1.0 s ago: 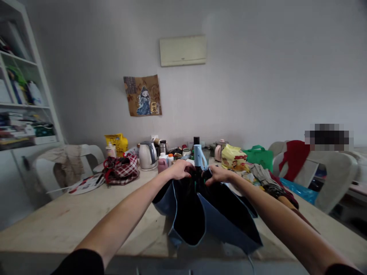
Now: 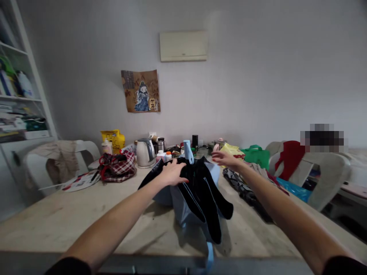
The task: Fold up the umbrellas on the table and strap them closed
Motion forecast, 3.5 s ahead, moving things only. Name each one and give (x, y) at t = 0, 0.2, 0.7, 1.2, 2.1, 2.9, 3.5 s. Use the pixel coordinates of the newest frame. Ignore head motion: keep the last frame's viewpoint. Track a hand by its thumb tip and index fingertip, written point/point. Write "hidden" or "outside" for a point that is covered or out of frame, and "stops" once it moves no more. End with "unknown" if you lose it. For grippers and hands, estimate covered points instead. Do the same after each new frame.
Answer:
light blue folding umbrella: (192, 191) (194, 191) (167, 191) (168, 196) (190, 196) (190, 204) (191, 175)
left hand: (186, 179)/(184, 165) (184, 178)/(186, 176) (157, 171)/(159, 168) (162, 184)/(164, 182) (134, 178)/(143, 162) (186, 183)/(184, 158) (177, 183)/(192, 187)
right hand: (213, 161)/(210, 155) (196, 178)/(194, 170) (218, 162)/(220, 160) (176, 170)/(174, 161) (238, 180)/(233, 162) (180, 171)/(181, 166) (179, 201)/(181, 198)

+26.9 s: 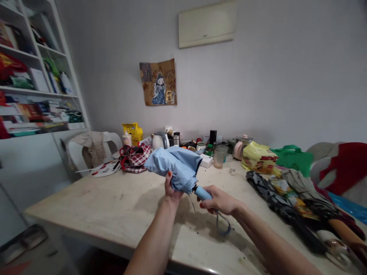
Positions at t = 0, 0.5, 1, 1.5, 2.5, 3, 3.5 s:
light blue folding umbrella: (178, 170) (206, 189) (209, 193) (207, 190) (230, 195) (233, 189) (229, 185)
left hand: (171, 169)/(177, 169) (205, 182)/(205, 189) (202, 186)/(221, 194) (204, 183)/(220, 184) (236, 213)/(237, 206) (234, 224)/(231, 213) (221, 205)/(215, 180)

